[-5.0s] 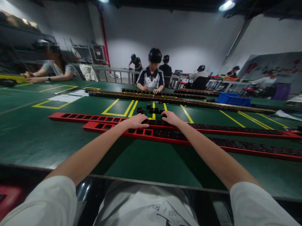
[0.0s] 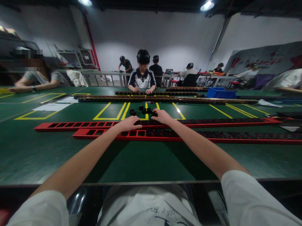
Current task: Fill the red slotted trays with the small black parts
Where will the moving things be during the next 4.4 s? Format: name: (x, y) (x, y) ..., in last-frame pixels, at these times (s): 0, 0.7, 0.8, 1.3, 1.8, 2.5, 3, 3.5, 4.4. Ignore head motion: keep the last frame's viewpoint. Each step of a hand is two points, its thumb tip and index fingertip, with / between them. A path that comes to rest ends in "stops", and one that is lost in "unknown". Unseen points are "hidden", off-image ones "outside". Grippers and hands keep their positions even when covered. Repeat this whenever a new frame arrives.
right hand: (152, 118)/(152, 112) (154, 118)/(151, 115) (156, 117)/(151, 115) (153, 119)/(152, 113) (152, 119)/(151, 114) (152, 119)/(150, 115) (152, 118)/(151, 114) (148, 118)/(147, 113) (141, 136)/(141, 134)

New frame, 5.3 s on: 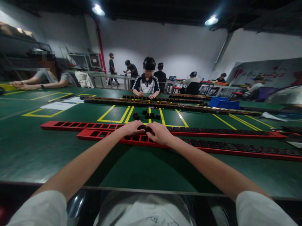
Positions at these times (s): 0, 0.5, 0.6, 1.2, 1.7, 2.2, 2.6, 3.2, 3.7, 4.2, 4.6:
small black plastic part: (158, 117) (158, 117) (158, 117) (155, 117) (148, 127) stops
right hand: (147, 132)/(146, 127) (160, 121)/(159, 118) (159, 118)/(157, 115) (156, 118)/(152, 113) (149, 131)/(144, 124) stops

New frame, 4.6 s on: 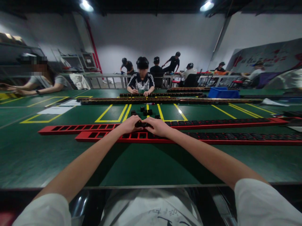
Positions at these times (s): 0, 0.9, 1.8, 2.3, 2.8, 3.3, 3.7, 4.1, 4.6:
small black plastic part: (145, 125) (146, 126) (146, 127) (145, 127) (143, 127) (143, 131) (144, 134) stops
right hand: (147, 128)/(141, 122) (146, 129)/(142, 122) (147, 130)/(142, 124) (147, 129)/(143, 126) (145, 128)/(143, 124) (143, 132)/(140, 130) (142, 130)/(145, 134) (142, 139)/(138, 130) (142, 138)/(137, 130)

